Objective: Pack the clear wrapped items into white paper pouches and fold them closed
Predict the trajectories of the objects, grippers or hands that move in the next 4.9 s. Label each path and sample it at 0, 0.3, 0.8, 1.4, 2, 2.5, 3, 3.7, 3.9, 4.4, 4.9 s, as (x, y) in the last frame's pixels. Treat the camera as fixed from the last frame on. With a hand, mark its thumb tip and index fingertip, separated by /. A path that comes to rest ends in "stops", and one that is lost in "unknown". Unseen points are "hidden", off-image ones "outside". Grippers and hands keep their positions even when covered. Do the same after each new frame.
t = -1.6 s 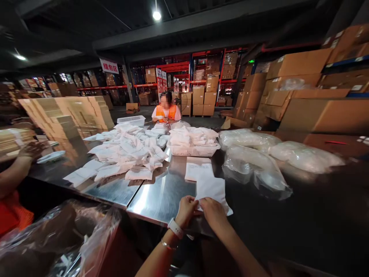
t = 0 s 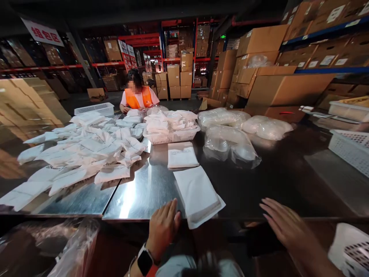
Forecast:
white paper pouch: (198, 195) (201, 196) (206, 198) (202, 197) (201, 199) (196, 204) (197, 206) (199, 190) (195, 202) stops
left hand: (176, 209)/(178, 196) (198, 180)/(201, 172) (194, 183)/(201, 174) (192, 209)/(200, 204) (186, 210)/(193, 206) (188, 209)/(197, 202) (187, 216)/(194, 211) (183, 190)/(187, 192) (179, 206)/(184, 207) (176, 193)/(176, 205) (175, 192)/(179, 201)
right hand: (267, 217)/(260, 206) (223, 193)/(216, 193) (228, 191)/(221, 190) (223, 203)/(214, 203) (222, 211)/(212, 205) (211, 205)/(200, 195) (213, 211)/(203, 203) (217, 188)/(209, 186) (219, 215)/(208, 209) (215, 194)/(217, 206) (214, 190)/(212, 200)

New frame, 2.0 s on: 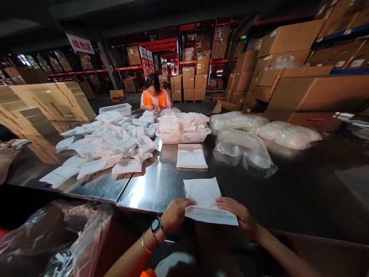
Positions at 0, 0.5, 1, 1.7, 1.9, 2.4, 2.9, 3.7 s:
white paper pouch: (206, 202) (202, 206) (202, 208) (205, 192) (200, 203) stops
left hand: (191, 210)/(198, 207) (193, 209)/(202, 204) (191, 216)/(199, 212) (189, 189)/(193, 192) (184, 205)/(189, 207) (183, 192)/(181, 204) (182, 192)/(185, 201) unknown
right hand: (227, 216)/(217, 208) (217, 210)/(206, 198) (218, 215)/(209, 206) (223, 192)/(215, 190) (224, 219)/(213, 212) (221, 198)/(223, 211) (221, 194)/(218, 204) (219, 192)/(217, 205)

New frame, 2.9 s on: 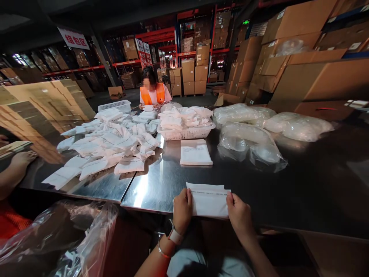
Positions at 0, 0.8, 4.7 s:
white paper pouch: (208, 201) (206, 200) (195, 209)
right hand: (229, 192)/(226, 202) (226, 189)/(224, 202) (212, 202)/(205, 201)

